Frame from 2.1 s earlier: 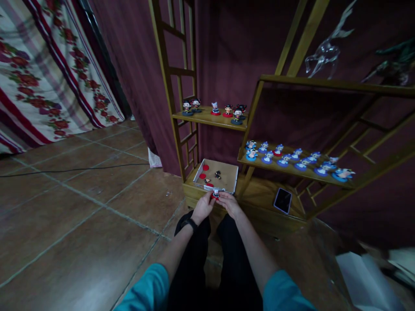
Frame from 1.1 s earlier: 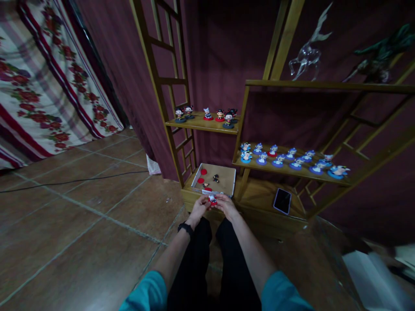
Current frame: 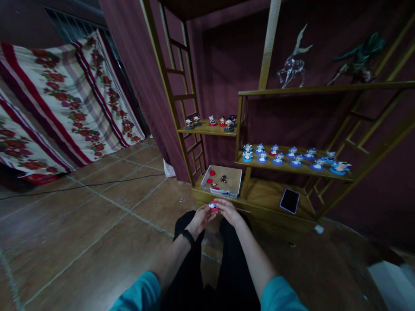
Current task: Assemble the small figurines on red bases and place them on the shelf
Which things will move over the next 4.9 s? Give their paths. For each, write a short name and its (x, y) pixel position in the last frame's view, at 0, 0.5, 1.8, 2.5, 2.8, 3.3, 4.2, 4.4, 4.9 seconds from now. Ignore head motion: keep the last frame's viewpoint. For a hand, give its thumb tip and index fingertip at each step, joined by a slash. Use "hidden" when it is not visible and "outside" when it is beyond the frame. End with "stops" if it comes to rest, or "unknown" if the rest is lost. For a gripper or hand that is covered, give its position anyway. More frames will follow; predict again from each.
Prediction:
white figurine on red base: (213, 207) (212, 207) (214, 199) (213, 197) (214, 195) stops
left hand: (211, 206)/(213, 206) (211, 207)/(212, 207) (213, 199)/(214, 200) (212, 198)/(213, 198) (213, 196)/(213, 195) stops
right hand: (217, 205)/(216, 201) (216, 206)/(214, 202) (216, 200)/(217, 198) (214, 197)/(215, 195) (215, 195)/(216, 193) stops

